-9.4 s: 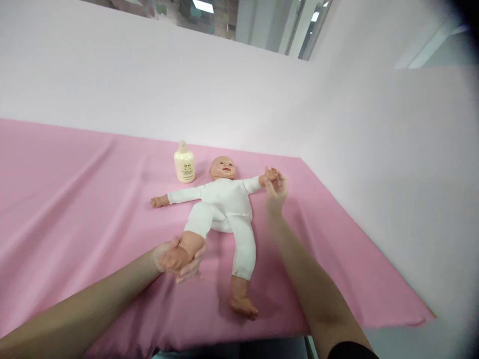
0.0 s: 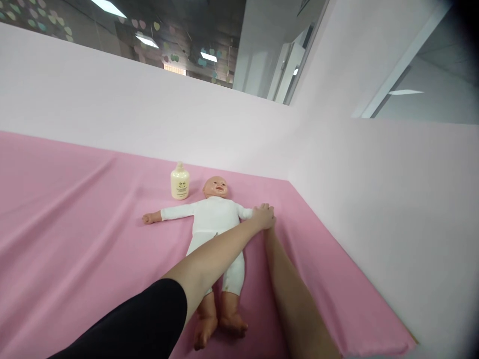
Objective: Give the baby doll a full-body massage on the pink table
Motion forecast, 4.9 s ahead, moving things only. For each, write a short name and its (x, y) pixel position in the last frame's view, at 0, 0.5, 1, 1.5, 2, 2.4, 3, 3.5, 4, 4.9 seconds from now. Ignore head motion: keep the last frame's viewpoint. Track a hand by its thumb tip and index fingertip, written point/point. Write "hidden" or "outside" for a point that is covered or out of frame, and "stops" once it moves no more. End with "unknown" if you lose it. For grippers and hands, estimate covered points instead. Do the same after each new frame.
left hand: (277, 216)/(278, 211) (266, 206)/(262, 209) (264, 207)/(261, 210) (269, 209)/(262, 213) unknown

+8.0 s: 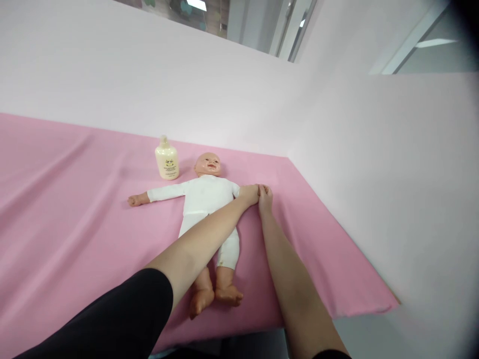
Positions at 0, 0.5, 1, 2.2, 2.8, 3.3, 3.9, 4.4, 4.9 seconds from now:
left hand: (260, 191)/(258, 192) (261, 191)/(258, 192) (261, 191)/(258, 191) (261, 192)/(257, 189) (262, 190)/(266, 181) (261, 194)/(265, 183) (258, 203)/(263, 192) (193, 197)/(197, 197) (169, 196)/(175, 193)

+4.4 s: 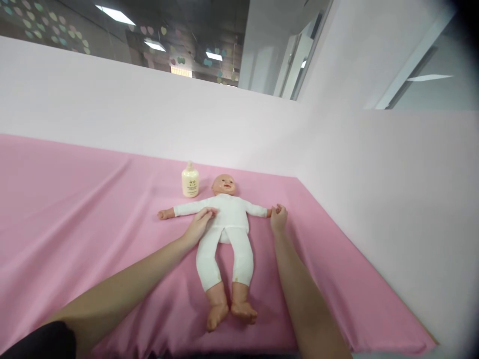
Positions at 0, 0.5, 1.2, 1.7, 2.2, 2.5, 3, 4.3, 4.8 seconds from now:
left hand: (213, 213)/(217, 212) (192, 211)/(197, 209) (180, 200)/(183, 200) (192, 206)/(189, 204) (200, 214)/(200, 212) (200, 211)/(201, 212) (199, 211)/(200, 208) (198, 209)/(199, 212) (197, 209)/(198, 208)
right hand: (274, 207)/(276, 204) (271, 210)/(276, 202) (210, 206)/(203, 194) (188, 215)/(179, 196) (194, 216)/(186, 199) (193, 216)/(185, 202) (196, 217)/(185, 199) (196, 216)/(178, 209) (194, 217)/(181, 202)

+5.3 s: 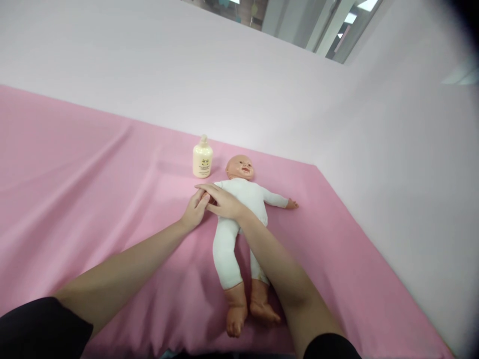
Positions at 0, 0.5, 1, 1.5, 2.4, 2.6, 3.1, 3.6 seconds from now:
left hand: (209, 193)/(214, 193) (213, 197)/(213, 194) (220, 205)/(215, 194) (216, 197)/(215, 193) (197, 185)/(190, 178) (185, 181)/(181, 176) (180, 186)/(186, 186) (227, 223)/(223, 210)
right hand: (204, 204)/(194, 187) (206, 200)/(192, 188) (206, 193)/(193, 189) (211, 187)/(196, 185) (218, 214)/(211, 204) (234, 230)/(221, 224) (248, 275)/(218, 277) (243, 268)/(222, 272)

